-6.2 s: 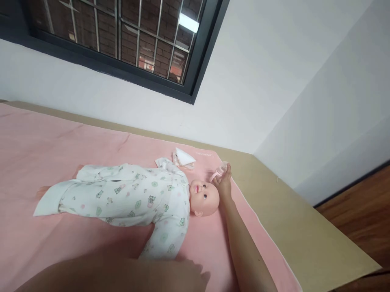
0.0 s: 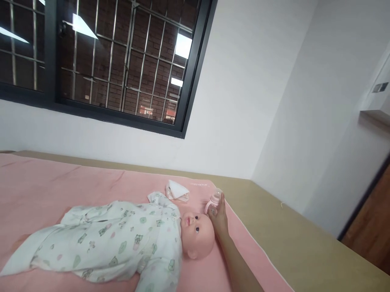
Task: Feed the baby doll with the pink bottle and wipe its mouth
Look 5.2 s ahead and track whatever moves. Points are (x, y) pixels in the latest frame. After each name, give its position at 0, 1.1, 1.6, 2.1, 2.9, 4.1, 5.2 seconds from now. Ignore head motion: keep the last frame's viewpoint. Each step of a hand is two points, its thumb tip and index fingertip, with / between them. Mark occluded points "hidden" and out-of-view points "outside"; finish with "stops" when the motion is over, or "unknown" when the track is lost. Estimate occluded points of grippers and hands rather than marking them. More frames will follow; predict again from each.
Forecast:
pink baby bottle: (213, 204) (213, 203) (213, 203) (209, 186) (175, 198) (148, 181) (134, 185)
clear bottle cap: (218, 195) (217, 195) (218, 195) (222, 178) (190, 191) (216, 200) (212, 211)
right hand: (211, 209)/(222, 194) (213, 205)/(221, 193) (213, 198)/(222, 189) (220, 184)/(227, 173) (185, 205)/(192, 182) (212, 199)/(215, 190) (215, 204)/(219, 201)

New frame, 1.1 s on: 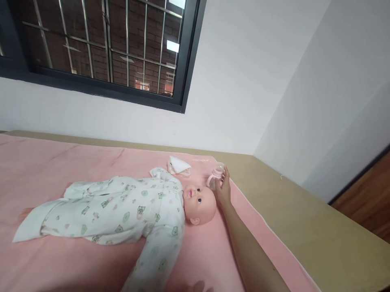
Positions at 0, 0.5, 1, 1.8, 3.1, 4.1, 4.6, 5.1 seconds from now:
pink baby bottle: (215, 177) (215, 177) (213, 160) (175, 172) (143, 155) (134, 161) (132, 162) (135, 166)
clear bottle cap: (220, 170) (221, 170) (227, 152) (192, 165) (218, 175) (214, 184) stops
right hand: (216, 179)/(224, 168) (215, 172)/(225, 164) (224, 158)/(232, 147) (187, 179)/(193, 156) (215, 174)/(218, 165) (217, 178)/(221, 175) stops

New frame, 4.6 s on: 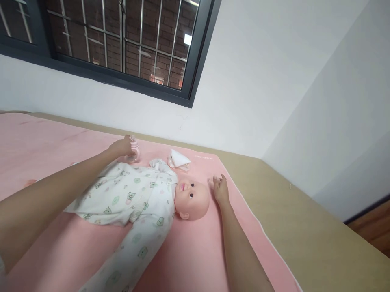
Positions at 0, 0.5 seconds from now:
left hand: (135, 154)/(130, 142) (149, 138)/(146, 126)

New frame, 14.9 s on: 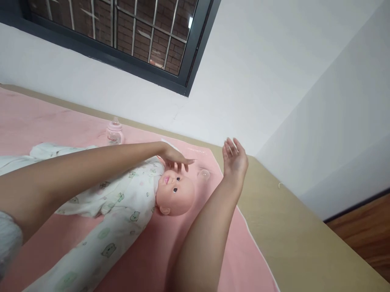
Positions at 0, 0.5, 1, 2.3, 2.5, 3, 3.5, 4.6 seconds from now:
white tissue: hidden (177, 152) (178, 150) (165, 171) (168, 170) (162, 154) (169, 169) (169, 170)
left hand: (195, 166)/(188, 175) (176, 163)/(176, 161) (181, 155)/(183, 148) (135, 169)/(131, 169) (139, 167)/(139, 168) (148, 146)/(146, 147) (154, 166)/(155, 170) (142, 164)/(150, 170)
right hand: (237, 144)/(234, 141) (244, 148)/(243, 143) (236, 142)/(235, 139) (152, 159)/(152, 156) (151, 156)/(152, 152) (150, 149)/(154, 139) (184, 153)/(185, 152) (178, 162)/(178, 166)

